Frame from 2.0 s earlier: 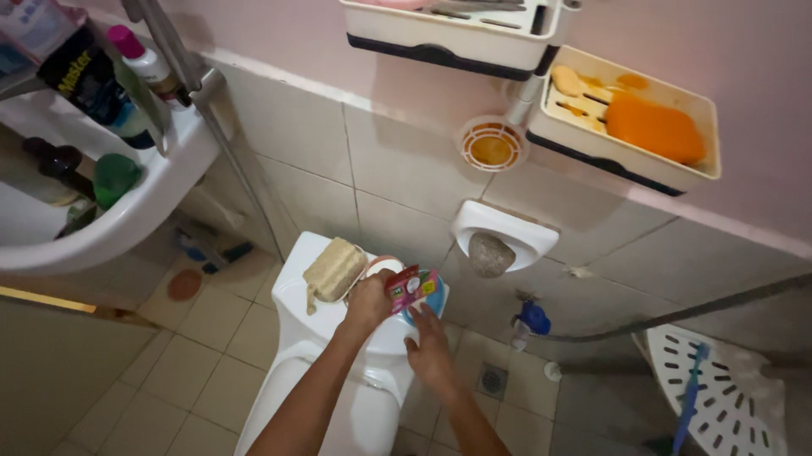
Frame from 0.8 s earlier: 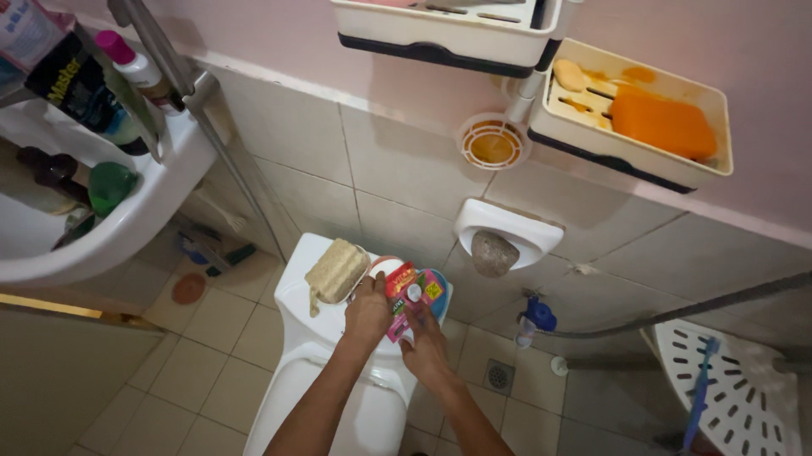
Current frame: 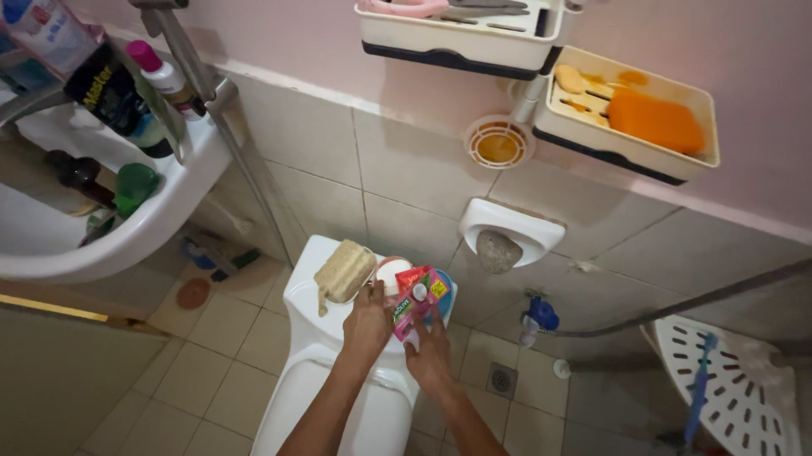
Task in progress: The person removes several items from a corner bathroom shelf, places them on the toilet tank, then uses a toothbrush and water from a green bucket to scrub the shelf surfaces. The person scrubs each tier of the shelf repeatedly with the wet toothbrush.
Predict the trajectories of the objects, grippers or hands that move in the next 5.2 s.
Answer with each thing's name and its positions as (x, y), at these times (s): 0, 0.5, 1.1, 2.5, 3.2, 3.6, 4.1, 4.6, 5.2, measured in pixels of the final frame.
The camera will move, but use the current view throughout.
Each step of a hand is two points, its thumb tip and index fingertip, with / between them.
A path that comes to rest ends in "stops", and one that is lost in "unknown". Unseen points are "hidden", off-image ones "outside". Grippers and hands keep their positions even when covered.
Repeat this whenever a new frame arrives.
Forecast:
blue toothbrush: (699, 386) (699, 386) (699, 386) (710, 419) outside outside outside outside outside
left hand: (391, 308)/(379, 281) (415, 331)/(412, 304) (533, 392)/(538, 366) (684, 442)/(682, 421) outside outside outside outside outside
right hand: (408, 344)/(415, 310) (433, 362)/(450, 325) (586, 427)/(623, 407) outside outside outside outside outside outside

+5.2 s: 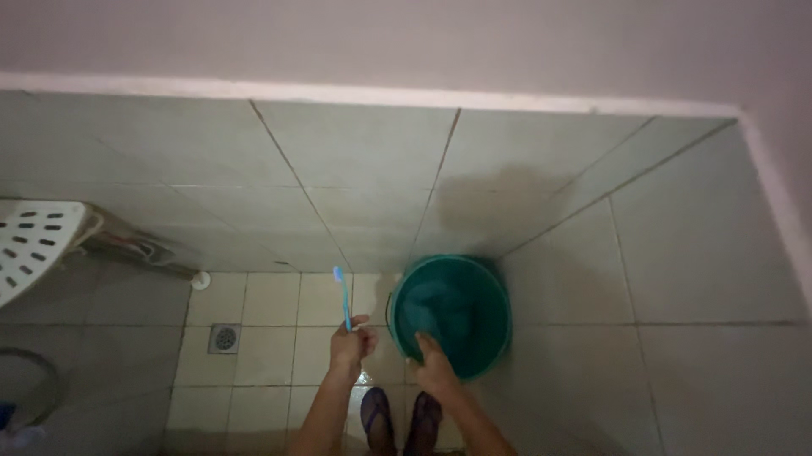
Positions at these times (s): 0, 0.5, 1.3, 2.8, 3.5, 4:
blue toothbrush: (345, 299) (359, 306) (355, 304) (333, 320) (320, 356) (224, 369)
green water dipper: (435, 313) (435, 313) (450, 320) (460, 332) (468, 324) (375, 292)
left hand: (360, 331)/(364, 319) (379, 331)/(382, 322) (380, 317)/(383, 311) (361, 331)/(364, 326) (332, 373)/(332, 374) (235, 395)/(243, 386)
right hand: (411, 360)/(423, 334) (419, 355)/(430, 340) (450, 331)/(442, 336) (437, 353)/(441, 357) (464, 350)/(464, 355) (390, 335)/(387, 339)

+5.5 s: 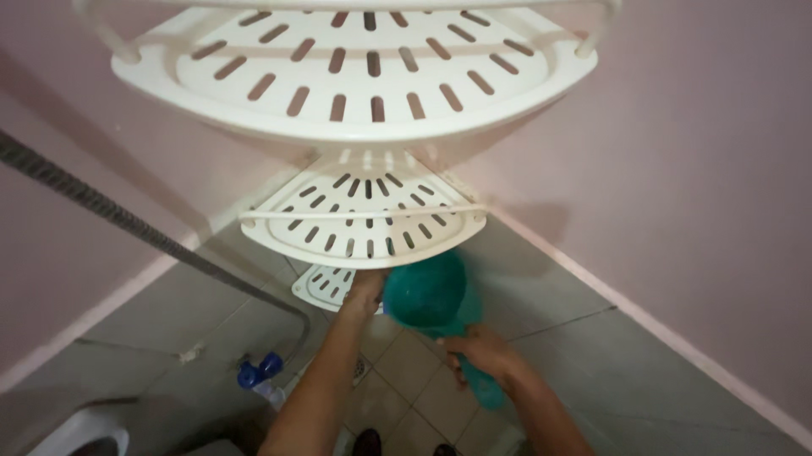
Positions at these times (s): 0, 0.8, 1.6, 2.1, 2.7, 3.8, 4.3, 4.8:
blue toothbrush: (379, 305) (376, 295) (407, 281) (380, 275) (406, 291) (364, 267) (369, 271) (373, 274)
green water dipper: (431, 298) (427, 292) (460, 336) (463, 344) (467, 347) (425, 313) (442, 307) (482, 342)
left hand: (392, 264)/(394, 262) (379, 266)/(378, 275) (384, 290)/(379, 291) (378, 292)/(375, 294) (388, 304)/(391, 301) (375, 283)/(373, 286) (360, 266)/(351, 266) (370, 285)/(362, 295)
right hand: (437, 341)/(454, 358) (434, 332)/(440, 337) (464, 388)/(463, 394) (469, 399)/(467, 404) (465, 399)/(470, 404) (433, 368)/(438, 374) (453, 356)/(459, 366) (499, 397)/(490, 398)

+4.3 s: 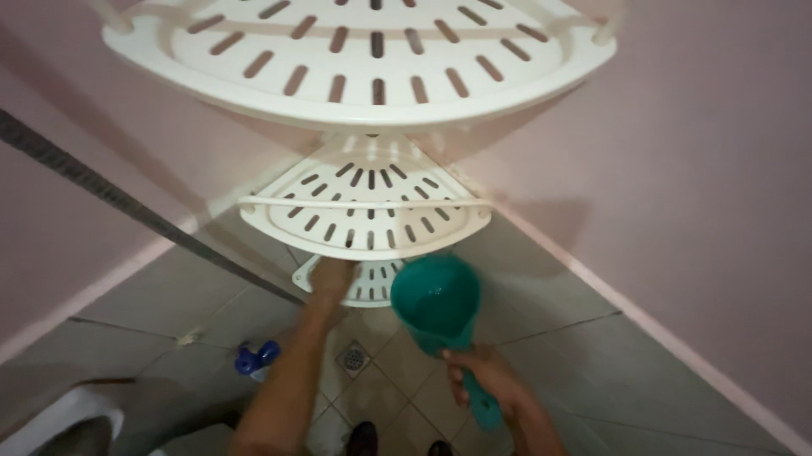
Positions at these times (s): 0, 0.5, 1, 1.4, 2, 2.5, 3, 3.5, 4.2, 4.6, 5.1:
blue toothbrush: (366, 262) (370, 266) (388, 270) (399, 292) (416, 294) (389, 286) (338, 304) (298, 298) (339, 313) (352, 315) (351, 294)
green water dipper: (436, 303) (476, 339) (491, 357) (488, 354) (478, 359) (450, 349) (426, 346) (406, 345) (412, 345) (417, 351) (425, 347)
left hand: (357, 257)/(349, 257) (366, 277)/(359, 287) (383, 294)/(383, 279) (385, 325)/(387, 303) (404, 305)/(409, 298) (369, 321)/(372, 305) (324, 340)/(326, 318) (300, 335)/(293, 328) (338, 349)/(339, 347) (344, 343)/(343, 345) (338, 322)/(339, 319)
right hand: (445, 352)/(451, 363) (491, 395)/(482, 395) (509, 415)/(500, 415) (500, 410)/(493, 411) (489, 414)/(483, 414) (459, 404)/(451, 404) (431, 399)/(428, 398) (412, 401)/(408, 401) (413, 399)/(413, 400) (420, 405)/(416, 406) (432, 402)/(425, 399)

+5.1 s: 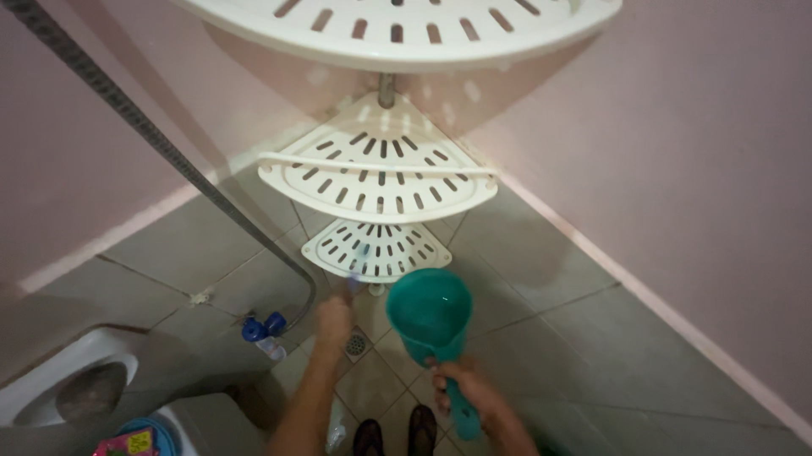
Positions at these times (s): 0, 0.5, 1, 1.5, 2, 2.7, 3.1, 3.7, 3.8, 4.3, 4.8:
blue toothbrush: (359, 269) (385, 248) (367, 239) (381, 249) (377, 250) (372, 251) (369, 248) (360, 274) (353, 281) (333, 284) (314, 270)
green water dipper: (430, 314) (441, 304) (448, 294) (447, 299) (436, 278) (450, 299) (458, 304) (446, 314) (440, 315) (432, 315) (432, 318)
left hand: (345, 294)/(347, 292) (375, 259)/(372, 260) (369, 249)/(365, 238) (378, 263)/(374, 255) (398, 237)/(397, 244) (374, 264)/(373, 259) (372, 269)/(370, 263) (357, 304)/(347, 314) (344, 309)/(337, 320) (329, 322)/(328, 322) (316, 292)/(311, 291)
right hand: (435, 365)/(427, 365) (453, 357)/(447, 359) (463, 346)/(459, 350) (456, 345)/(459, 358) (443, 319)/(451, 329) (455, 342)/(453, 349) (469, 351)/(463, 354) (458, 364)/(453, 367) (453, 365)/(447, 368) (445, 364)/(441, 366) (446, 368)/(443, 373)

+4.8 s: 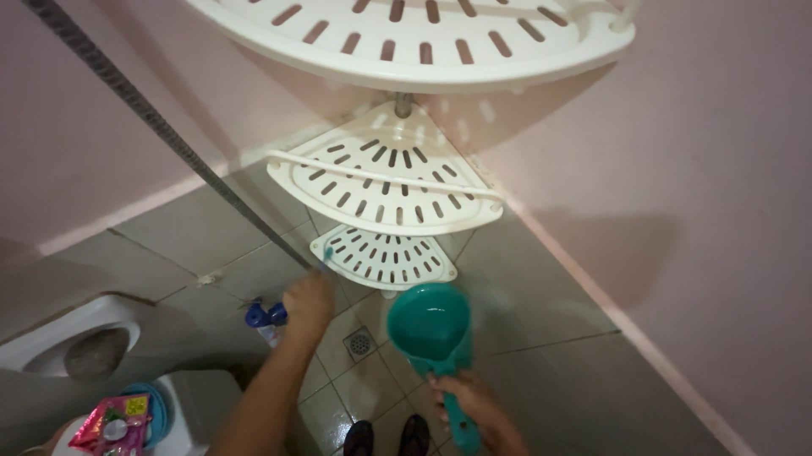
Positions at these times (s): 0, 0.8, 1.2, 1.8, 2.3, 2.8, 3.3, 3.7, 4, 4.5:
blue toothbrush: (325, 263) (351, 286) (384, 288) (427, 273) (415, 248) (392, 246) (372, 239) (374, 239) (377, 239) (360, 226)
green water dipper: (430, 328) (423, 332) (451, 337) (462, 331) (463, 324) (447, 312) (430, 308) (421, 305) (423, 302) (415, 305)
left hand: (323, 286)/(320, 284) (346, 312)/(344, 311) (363, 319)/(370, 301) (396, 279)/(408, 275) (393, 264)/(398, 254) (387, 258)/(383, 260) (363, 251)/(366, 240) (386, 245)/(384, 246) (371, 253)/(371, 240) (354, 246)/(359, 232)
right hand: (436, 381)/(433, 385) (429, 386)/(425, 391) (455, 391)/(451, 395) (469, 385)/(462, 386) (462, 378)/(464, 377) (440, 362)/(438, 364) (423, 359)/(420, 358) (413, 349)/(421, 363) (414, 347)/(422, 357) (415, 355)/(411, 354)

